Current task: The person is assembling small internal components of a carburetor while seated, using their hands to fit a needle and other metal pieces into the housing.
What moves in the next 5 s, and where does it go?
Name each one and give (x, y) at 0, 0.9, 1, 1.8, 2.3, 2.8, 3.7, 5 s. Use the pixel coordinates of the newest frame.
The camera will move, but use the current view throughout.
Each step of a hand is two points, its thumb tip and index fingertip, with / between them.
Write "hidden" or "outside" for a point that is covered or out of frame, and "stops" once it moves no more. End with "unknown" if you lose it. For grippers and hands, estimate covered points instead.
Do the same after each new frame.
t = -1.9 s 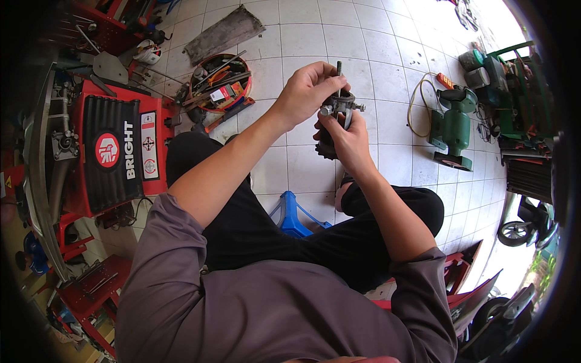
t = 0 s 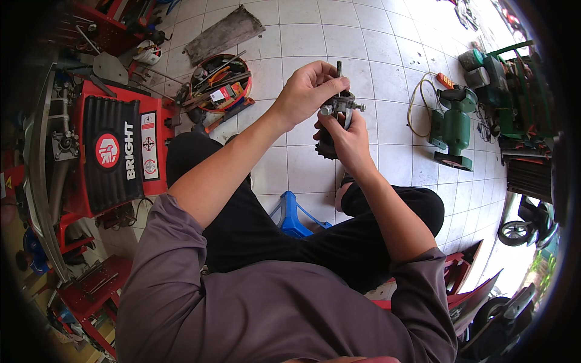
left hand: (339, 80)/(345, 78) (343, 83)/(343, 81) (342, 82)/(343, 80) (344, 87)/(343, 94) (344, 87)/(343, 90) (347, 88)/(344, 87) stops

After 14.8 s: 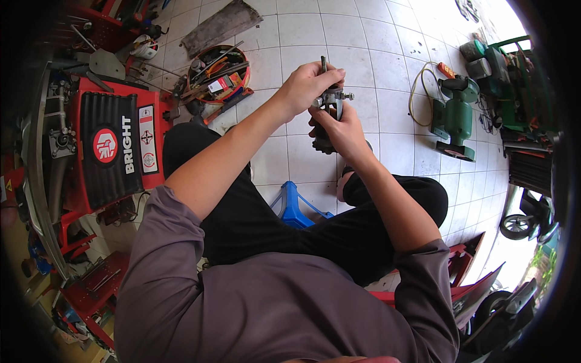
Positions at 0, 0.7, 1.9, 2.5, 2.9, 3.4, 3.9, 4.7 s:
grey metal carburetor with protruding stud: (329, 105) (333, 100) (344, 98) (343, 99) (344, 99) (343, 100) (350, 106) (309, 107)
left hand: (341, 73)/(340, 82) (332, 54)/(340, 68) (352, 86)/(356, 93) (356, 91)/(352, 82) (356, 89)/(352, 83) (356, 85)/(356, 90) (316, 72)/(356, 95) (248, 163)/(254, 163)
right hand: (311, 109)/(317, 112) (317, 102)/(320, 104) (338, 87)/(340, 95) (335, 90)/(336, 94) (338, 88)/(338, 92) (333, 92)/(337, 90) (332, 96)/(336, 94) (297, 99)/(301, 105)

